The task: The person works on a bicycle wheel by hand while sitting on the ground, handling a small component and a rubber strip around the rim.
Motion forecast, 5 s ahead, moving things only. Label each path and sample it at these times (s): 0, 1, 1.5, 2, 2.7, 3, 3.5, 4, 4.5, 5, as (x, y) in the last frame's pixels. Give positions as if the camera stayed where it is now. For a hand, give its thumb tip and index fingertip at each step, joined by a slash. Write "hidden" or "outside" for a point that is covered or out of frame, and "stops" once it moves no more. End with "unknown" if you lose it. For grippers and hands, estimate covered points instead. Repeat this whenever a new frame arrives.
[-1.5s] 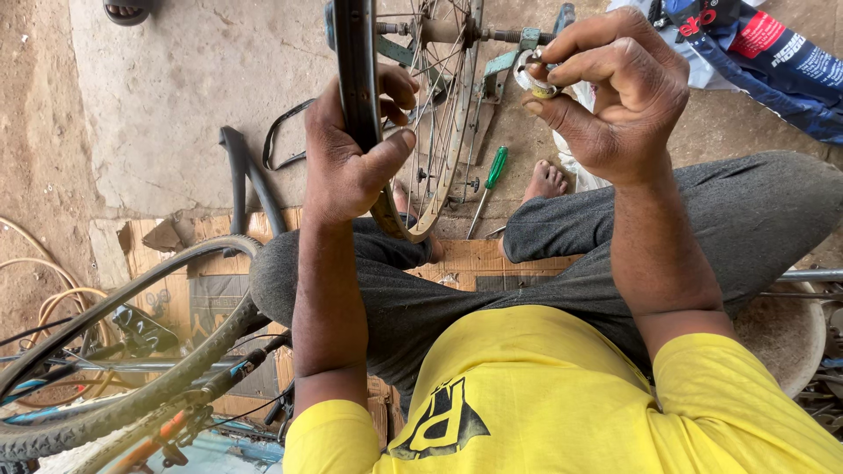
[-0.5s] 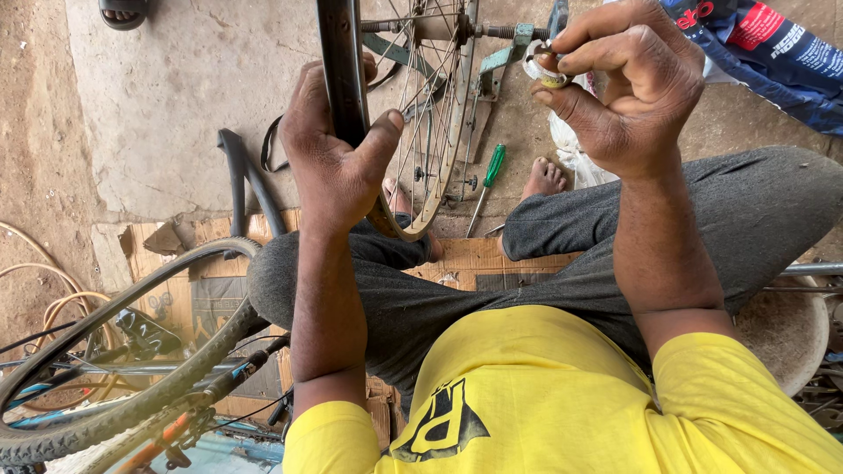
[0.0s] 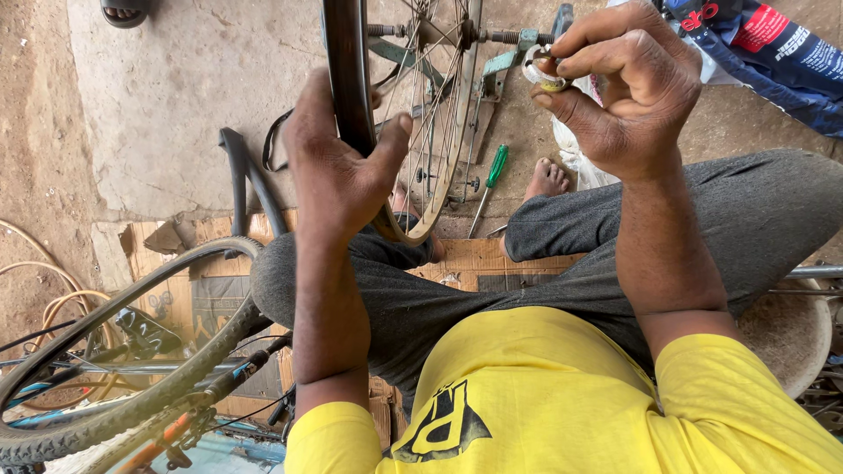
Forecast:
bare spoked bicycle wheel with rusty rim: (399, 95) (402, 88) (388, 89) (371, 89) (367, 89) (378, 74) (379, 77) (373, 85) (352, 83) (349, 83)
small round metal spoke wrench: (545, 68) (543, 66) (427, 42) (403, 52) (366, 66) (343, 48) (352, 68) (361, 87) (377, 81) hidden
left hand: (399, 122)/(371, 80) (409, 121)/(372, 42) (395, 101)/(338, 33) (401, 114)/(330, 42) (407, 125)/(311, 38) (391, 125)/(296, 39) (388, 129)/(287, 34) (399, 128)/(300, 44) (405, 136)/(305, 48) (411, 139)/(310, 50)
right hand: (532, 89)/(566, 66) (530, 87)/(563, 63) (424, 54)/(436, 51) (378, 45)/(378, 30) (368, 83)/(354, 56) (358, 47)/(323, 40) (346, 33)/(331, 66) (374, 97)/(324, 70) (382, 93)/(341, 62) (358, 94)/(369, 64)

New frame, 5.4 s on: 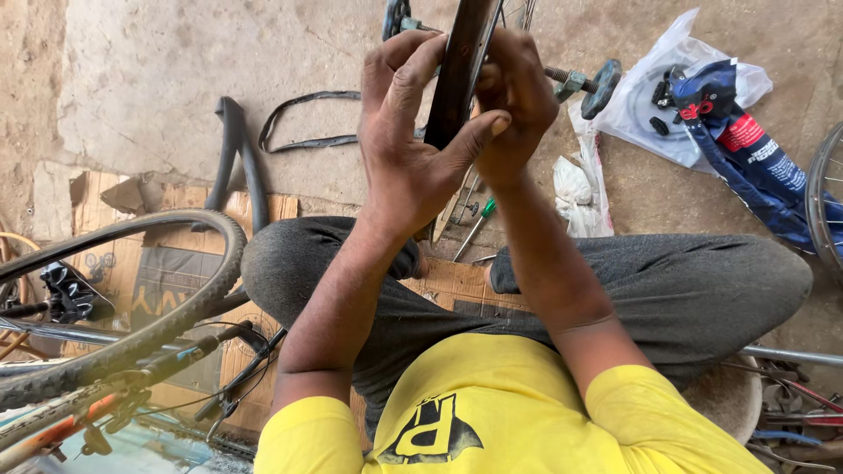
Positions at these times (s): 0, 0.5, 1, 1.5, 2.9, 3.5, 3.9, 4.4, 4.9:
bare spoked bicycle wheel with rusty rim: (461, 90) (461, 94) (468, 31) (465, 8) (481, 25) (470, 34) (470, 43) (465, 56) (463, 59)
small round metal spoke wrench: hidden hidden hidden hidden hidden hidden (500, 120) (509, 137) (573, 109)
left hand: (501, 122)/(442, 34) (479, 120)/(419, 34) (473, 108)/(412, 26) (473, 99)/(422, 2) (493, 118)/(443, 27) (493, 121)/(447, 27) (494, 132)/(461, 56) (482, 132)/(448, 96) (484, 136)/(439, 134)
right hand: (488, 74)/(478, 35) (441, 50)/(437, 67) (460, 94)/(472, 53) (434, 75)/(449, 33) (445, 91)/(433, 70) (481, 124)/(455, 84) (462, 135)/(446, 106) (496, 171)/(532, 158) (558, 136)/(573, 119)

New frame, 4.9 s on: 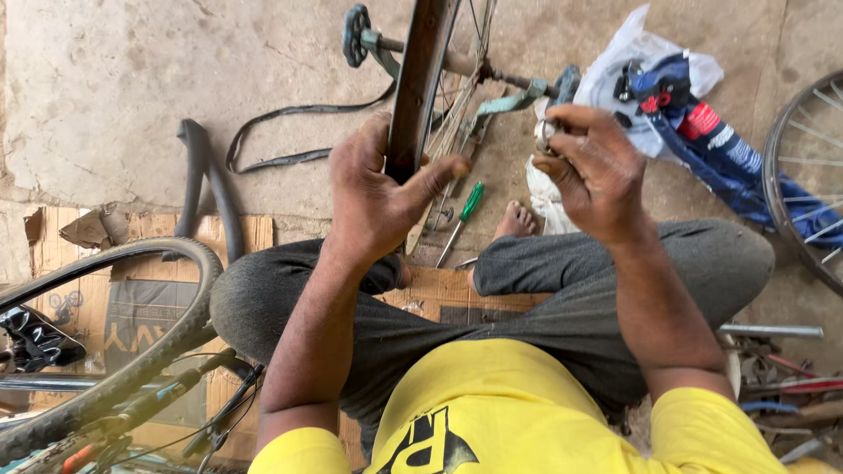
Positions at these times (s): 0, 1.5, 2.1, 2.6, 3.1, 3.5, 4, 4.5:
bare spoked bicycle wheel with rusty rim: (437, 95) (439, 106) (436, 96) (440, 84) (440, 87) (439, 93) (443, 90) (452, 85)
small round metal spoke wrench: (547, 136) (510, 166) (448, 106) hidden hidden hidden hidden hidden
left hand: (463, 168)/(418, 167) (438, 194)/(434, 133) (433, 164)/(425, 113) (432, 163)/(415, 78) (438, 162)/(413, 76) (438, 157)/(411, 70) (422, 137)/(417, 80) (430, 133)/(424, 79)
right hand: (534, 162)/(548, 144) (503, 191)/(509, 171) (440, 109)/(439, 94) (432, 110)/(439, 97) (424, 133)/(423, 109) (423, 110)/(420, 96) (431, 164)/(400, 121) (414, 164)/(414, 111)

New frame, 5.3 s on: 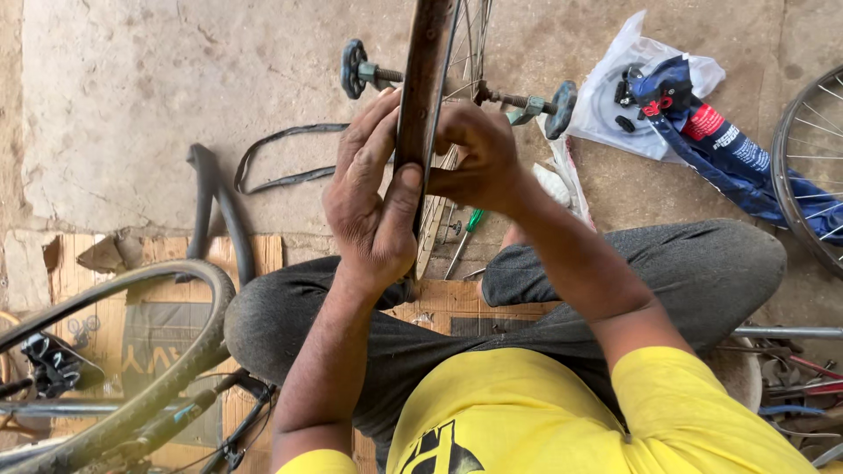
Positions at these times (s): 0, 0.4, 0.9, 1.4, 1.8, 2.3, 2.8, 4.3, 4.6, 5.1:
bare spoked bicycle wheel with rusty rim: (435, 105) (439, 105) (440, 104) (443, 104) (439, 103) (434, 109) (436, 111) (432, 112) (421, 119) (426, 119)
small round metal spoke wrench: hidden hidden hidden hidden (456, 123) (432, 162) hidden hidden (438, 175) (447, 170)
right hand: (409, 189)/(412, 153) (417, 182)/(398, 160) (397, 162)/(427, 158) (431, 157)/(442, 137) (465, 128)/(474, 111) (439, 180)/(431, 154) (441, 163)/(416, 148) (395, 172)/(409, 144) (402, 177)/(399, 154) (405, 162)/(425, 150)

